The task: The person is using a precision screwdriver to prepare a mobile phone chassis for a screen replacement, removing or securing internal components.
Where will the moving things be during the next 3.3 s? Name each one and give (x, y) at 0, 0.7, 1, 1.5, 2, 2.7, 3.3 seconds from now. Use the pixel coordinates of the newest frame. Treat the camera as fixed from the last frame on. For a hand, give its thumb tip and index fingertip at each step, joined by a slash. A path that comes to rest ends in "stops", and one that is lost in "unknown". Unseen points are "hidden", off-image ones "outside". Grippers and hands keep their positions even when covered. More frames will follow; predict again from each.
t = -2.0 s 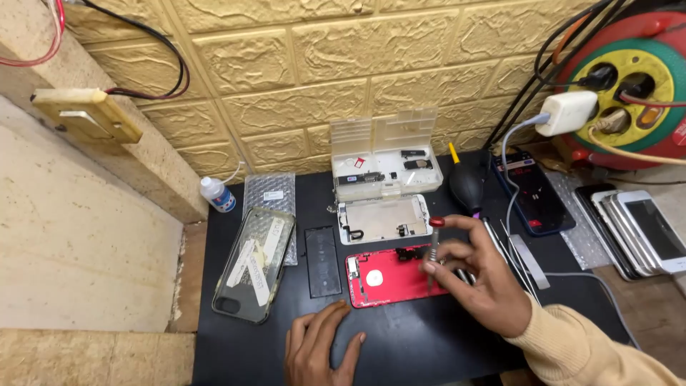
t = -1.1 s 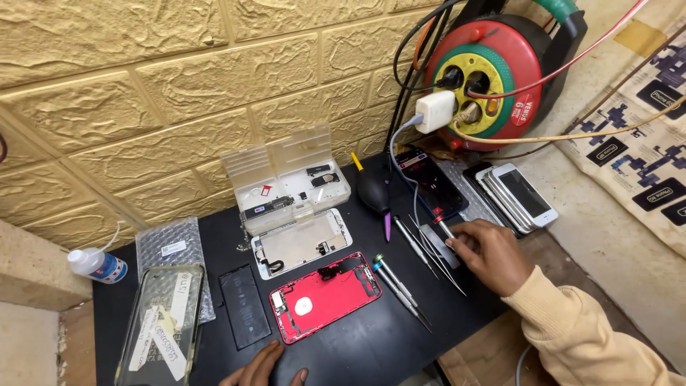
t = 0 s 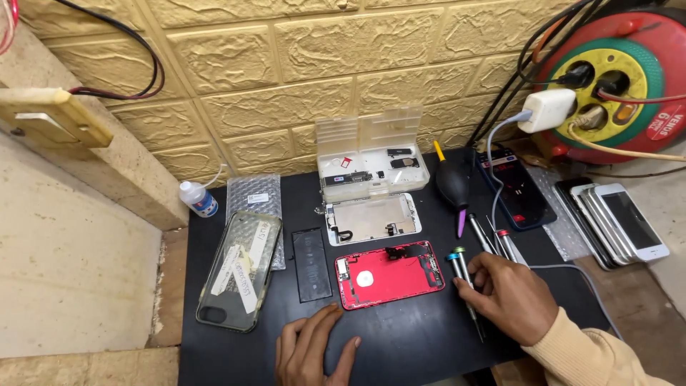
green-capped precision screwdriver: (467, 273) (497, 250) (527, 238) (524, 239) (448, 229) (360, 237) (355, 231)
blue-capped precision screwdriver: (462, 282) (496, 260) (531, 250) (528, 256) stops
right hand: (458, 285)/(475, 280) (484, 262)/(496, 266) (518, 245)/(531, 250) (515, 248)/(530, 255) (440, 253)/(459, 203) (356, 244)/(362, 217) (355, 241)/(357, 214)

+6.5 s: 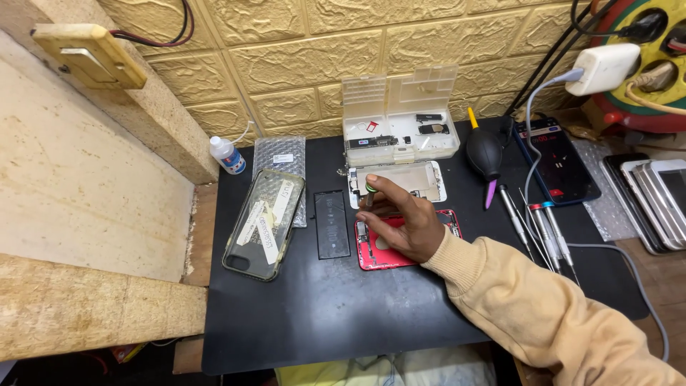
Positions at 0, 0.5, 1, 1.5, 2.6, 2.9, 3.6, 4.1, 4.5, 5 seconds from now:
green-capped precision screwdriver: (369, 202) (369, 195) (369, 197) (370, 197) (367, 200) (369, 200) (368, 199) (369, 198) (378, 190) (377, 191)
right hand: (365, 215)/(369, 178) (368, 212)/(374, 170) (367, 215)/(376, 171) (362, 220)/(375, 177) (361, 223)/(370, 181) (362, 222)/(372, 180) (361, 224)/(371, 180) (361, 223)/(372, 177) (370, 213)/(384, 167) (369, 213)/(382, 168)

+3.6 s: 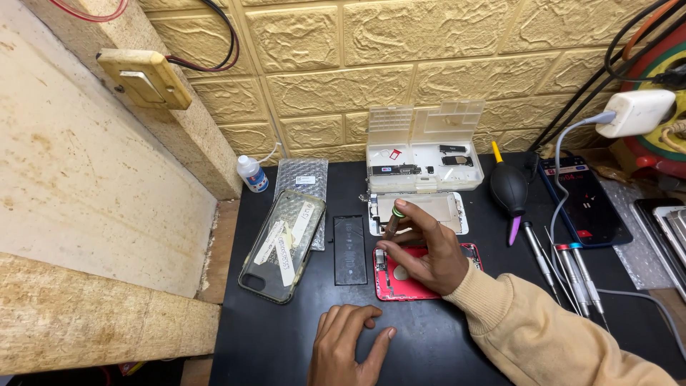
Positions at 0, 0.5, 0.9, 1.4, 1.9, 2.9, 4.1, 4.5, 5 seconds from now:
green-capped precision screwdriver: (392, 224) (394, 224) (404, 216) (402, 217) (402, 217) (412, 203) (399, 215) (461, 189) (413, 221)
left hand: (390, 329)/(382, 316) (391, 329)/(383, 317) (392, 329)/(383, 317) (392, 329)/(382, 316) (392, 329)/(382, 316) (393, 330)/(382, 318) (393, 332)/(382, 320) (393, 331)/(381, 318) (396, 332)/(383, 332)
right hand: (383, 249)/(398, 206) (384, 247)/(399, 204) (393, 239)/(412, 194) (392, 239)/(409, 195) (392, 238)/(410, 194) (393, 223)/(404, 214) (382, 230)/(387, 221) (435, 214)/(440, 193) (400, 246)/(423, 193)

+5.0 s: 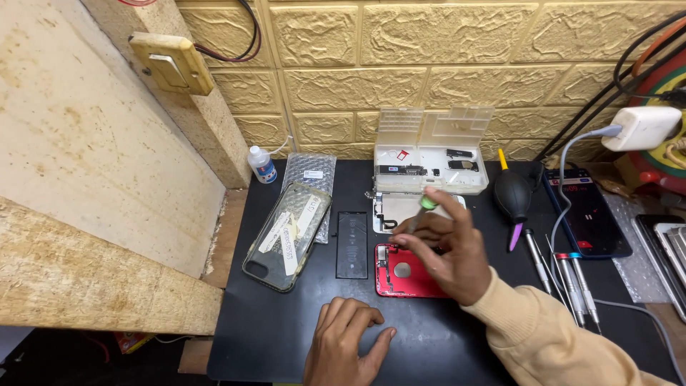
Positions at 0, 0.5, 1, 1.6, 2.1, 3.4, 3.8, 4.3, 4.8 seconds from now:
green-capped precision screwdriver: (417, 219) (414, 208) (563, 202) (605, 275) (602, 274) (583, 273) stops
right hand: (402, 242)/(428, 192) (406, 228)/(427, 183) (550, 231)/(564, 186) (583, 287)/(581, 268) (572, 290)/(578, 271) (574, 285)/(587, 298) (576, 285)/(587, 295) (568, 285)/(576, 287) (570, 284)/(576, 293)

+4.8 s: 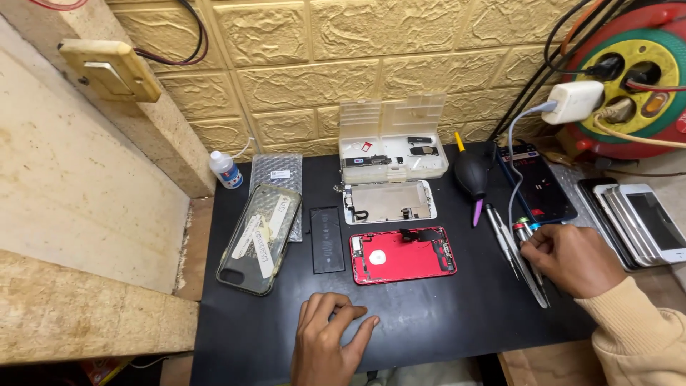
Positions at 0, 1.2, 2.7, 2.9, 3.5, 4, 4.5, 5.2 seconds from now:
red-capped precision screwdriver: (530, 249) (366, 217) (361, 221) (362, 221) (361, 220) (366, 215) (376, 200) (364, 216)
right hand: (530, 250)/(536, 258) (366, 234)/(366, 199) (363, 238)/(357, 202) (364, 239)/(359, 203) (359, 241)/(359, 200) (360, 241)/(364, 194) (366, 221)/(365, 208) (358, 240)/(355, 210)

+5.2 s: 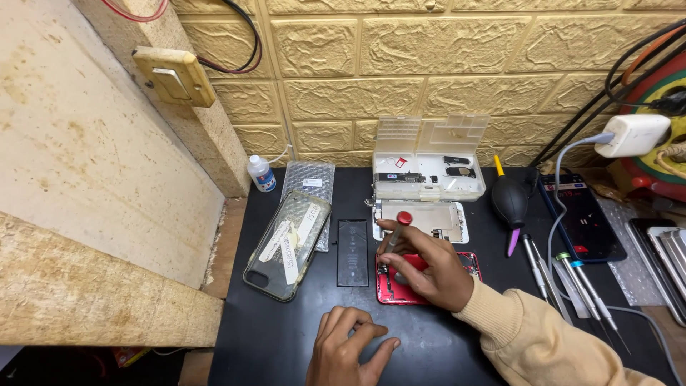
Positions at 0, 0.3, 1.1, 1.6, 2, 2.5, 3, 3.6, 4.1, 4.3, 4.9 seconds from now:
red-capped precision screwdriver: (394, 236) (389, 245) (397, 231) (389, 233) (380, 247) (382, 239) (383, 248) (396, 228) (399, 252) (393, 250) (387, 250)
right hand: (385, 259)/(384, 228) (385, 267)/(395, 224) (391, 254)/(408, 209) (383, 245)/(382, 242) (378, 255)/(373, 248) (377, 249)/(380, 240) (370, 257)/(377, 247) (385, 246)/(390, 237) (390, 272)/(407, 232) (389, 268)/(400, 232) (384, 270)/(391, 230)

